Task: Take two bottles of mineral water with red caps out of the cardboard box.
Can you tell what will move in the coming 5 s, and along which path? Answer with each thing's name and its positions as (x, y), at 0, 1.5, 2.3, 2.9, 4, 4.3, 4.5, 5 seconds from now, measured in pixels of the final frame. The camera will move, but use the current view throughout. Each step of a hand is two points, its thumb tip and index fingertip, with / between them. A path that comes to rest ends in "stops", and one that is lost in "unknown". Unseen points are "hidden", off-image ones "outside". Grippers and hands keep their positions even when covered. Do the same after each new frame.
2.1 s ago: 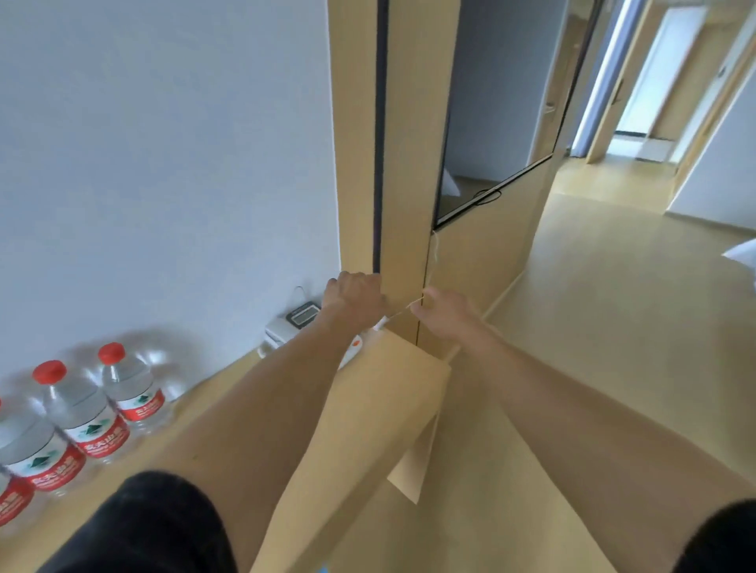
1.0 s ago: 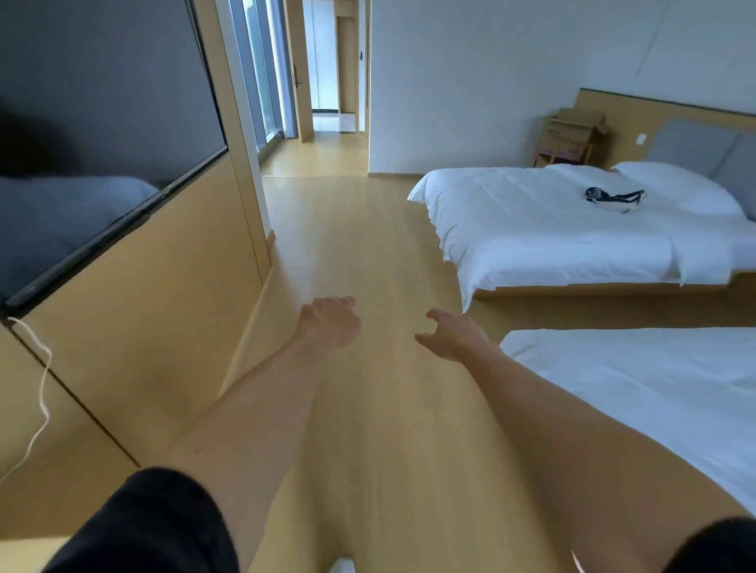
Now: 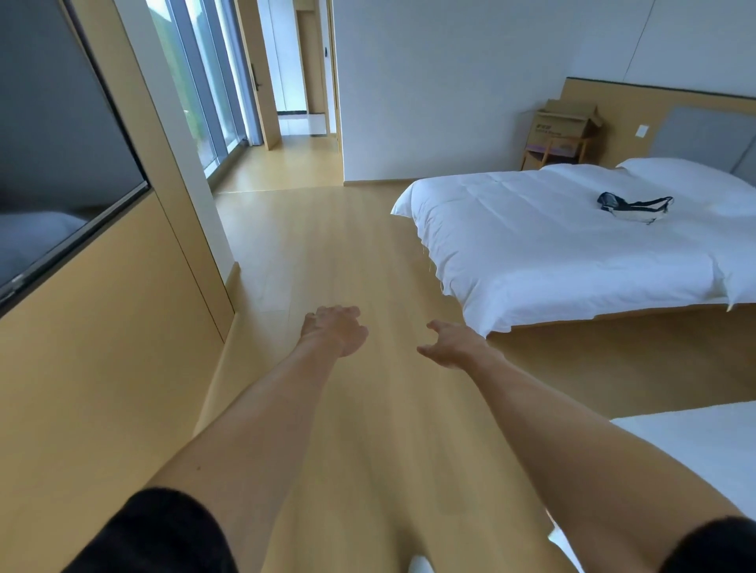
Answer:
left hand: (362, 323)/(353, 312) (344, 181)/(344, 177) (345, 148)/(341, 146) (349, 137)/(347, 139) (351, 119)/(350, 120) (358, 116)/(357, 117) (366, 115)/(365, 116) (384, 105)/(387, 106)
right hand: (419, 344)/(430, 322) (377, 186)/(384, 183) (370, 153)/(375, 154) (369, 140)/(374, 141) (366, 124)/(370, 124) (369, 120)/(373, 120) (375, 119)/(379, 119) (390, 111)/(396, 112)

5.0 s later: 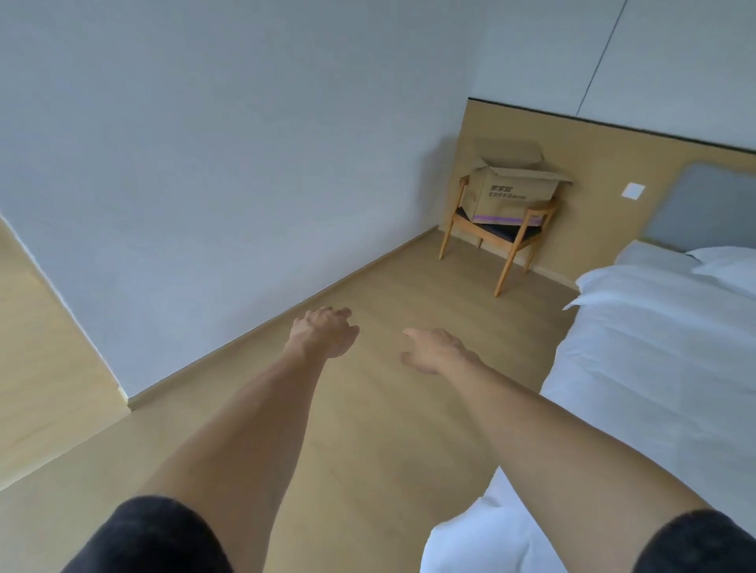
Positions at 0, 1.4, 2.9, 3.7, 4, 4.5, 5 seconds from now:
left hand: (354, 323)/(348, 308) (508, 235)/(504, 228) (557, 179)/(556, 178) (550, 155)/(548, 153) (531, 157)/(529, 157) (504, 170)/(498, 171) (497, 180)/(491, 182)
right hand: (399, 353)/(406, 333) (527, 243)/(539, 236) (571, 180)/(579, 179) (563, 156)/(568, 155) (551, 156)/(555, 156) (532, 170)/(533, 170) (529, 184)/(529, 186)

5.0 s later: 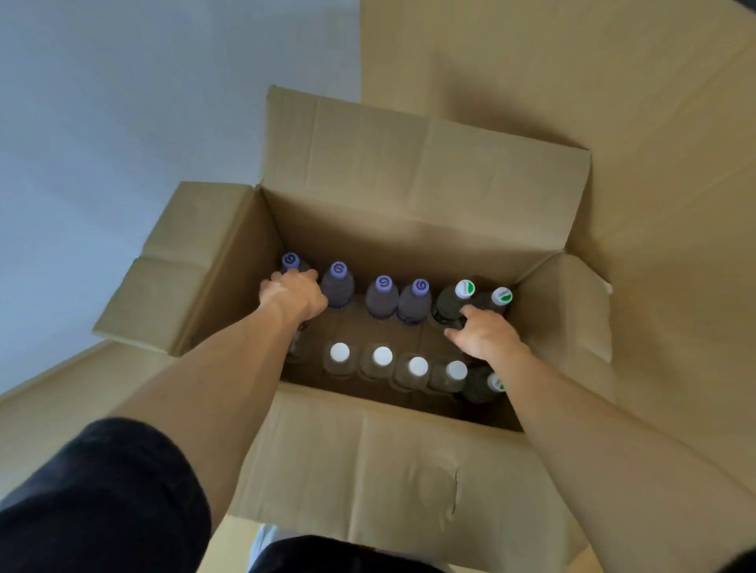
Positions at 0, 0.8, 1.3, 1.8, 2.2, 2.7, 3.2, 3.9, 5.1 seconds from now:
taller red-capped water bottle with red, white and green label: hidden (311, 314) (357, 317) (350, 318) (358, 315) (368, 271) (366, 256) (340, 275) (323, 294)
shorter red-capped water bottle with red label: hidden (464, 345) (460, 340) (428, 332) (434, 330) (426, 299) (446, 290) (445, 312) (442, 299)
left hand: (319, 294)/(310, 281) (304, 301)/(299, 284) (356, 298)/(352, 298) (343, 326)/(354, 299) (356, 323)/(355, 306) (381, 264)/(383, 244) (401, 195)/(402, 228) (385, 224)/(386, 246) (315, 243)/(316, 231)
right hand: (445, 327)/(465, 307) (464, 339)/(474, 333) (466, 332)/(468, 324) (428, 330)/(435, 315) (437, 312)/(441, 309) (472, 244)/(464, 260) (495, 200)/(465, 229) (461, 221)/(460, 256) (431, 262)/(432, 253)

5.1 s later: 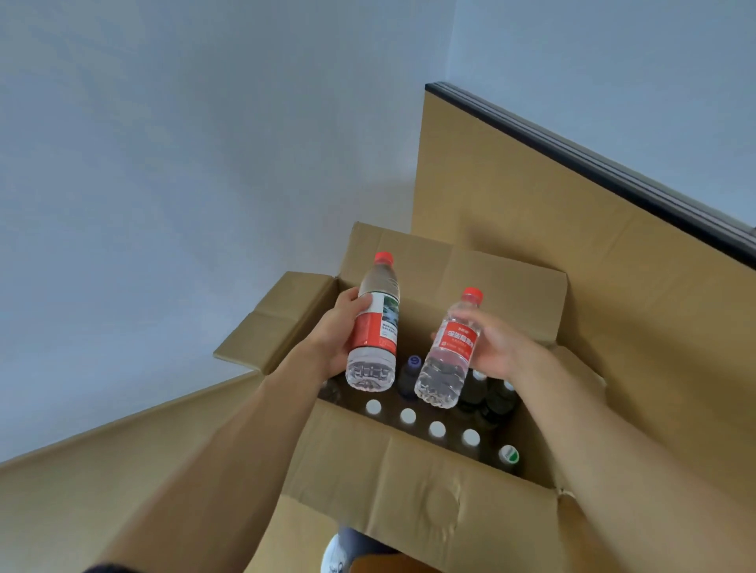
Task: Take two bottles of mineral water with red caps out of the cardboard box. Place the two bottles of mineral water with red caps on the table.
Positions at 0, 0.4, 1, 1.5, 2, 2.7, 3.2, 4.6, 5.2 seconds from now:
taller red-capped water bottle with red, white and green label: (376, 325) (342, 334) (178, 410) outside outside hidden hidden hidden hidden
shorter red-capped water bottle with red label: (451, 350) (420, 345) (267, 377) outside outside outside hidden hidden hidden
left hand: (373, 300)/(373, 298) (347, 311)/(348, 321) (179, 395)/(203, 398) outside outside unknown
right hand: (443, 320)/(446, 320) (413, 298)/(400, 320) (239, 361)/(247, 354) outside outside unknown

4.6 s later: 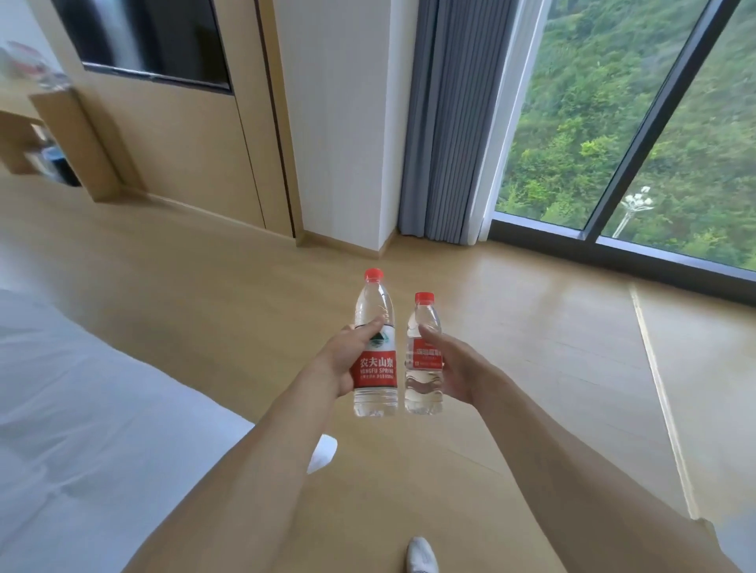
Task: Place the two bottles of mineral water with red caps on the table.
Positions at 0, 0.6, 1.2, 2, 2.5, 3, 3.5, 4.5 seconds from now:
taller red-capped water bottle with red, white and green label: (374, 345) (364, 256) (304, 201) (218, 158) (171, 146) (112, 133) (68, 126) outside
shorter red-capped water bottle with red label: (424, 354) (403, 257) (336, 201) (245, 153) (197, 140) (138, 126) (95, 122) (24, 107)
left hand: (390, 323)/(388, 333) (372, 231)/(372, 250) (308, 182)/(313, 198) (217, 138)/(220, 156) (168, 128)/(169, 145) (109, 117)/(111, 133) (65, 111)/(69, 127) outside
right hand: (411, 330)/(403, 345) (393, 237)/(390, 256) (324, 185)/(326, 204) (234, 140)/(235, 156) (183, 127)/(186, 142) (124, 115)/(128, 126) (80, 111)/(84, 123) (9, 97)/(13, 107)

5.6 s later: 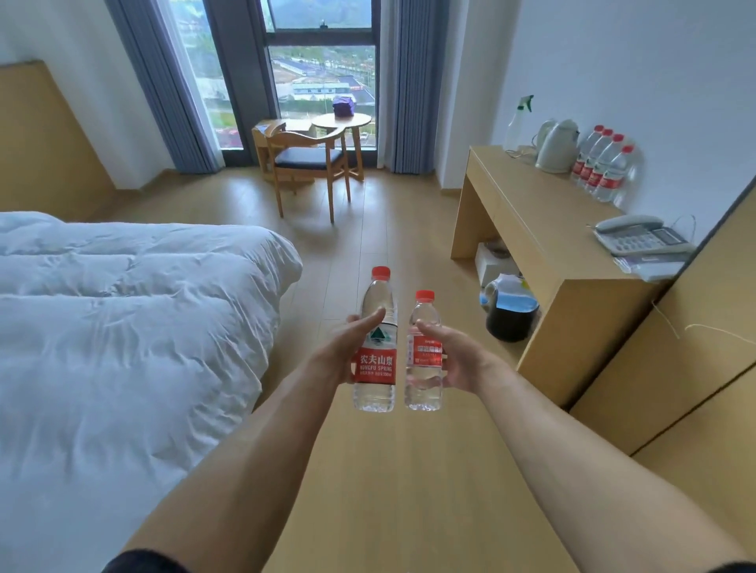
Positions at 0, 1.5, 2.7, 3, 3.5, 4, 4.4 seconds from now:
taller red-capped water bottle with red, white and green label: (376, 341) (439, 173) (557, 155) (572, 155) (589, 166) stops
shorter red-capped water bottle with red label: (424, 352) (460, 185) (569, 167) (581, 168) (598, 179) stops
left hand: (390, 312)/(377, 325) (449, 160)/(446, 173) (568, 148)/(570, 157) (584, 151)/(590, 157) (590, 170)/(601, 168) (590, 174)/(606, 169) (598, 160)/(612, 152)
right hand: (412, 325)/(407, 335) (459, 169)/(455, 182) (574, 154)/(570, 164) (587, 155)/(589, 166) (593, 175)/(610, 176) (595, 184)/(614, 183) (600, 179)/(615, 177)

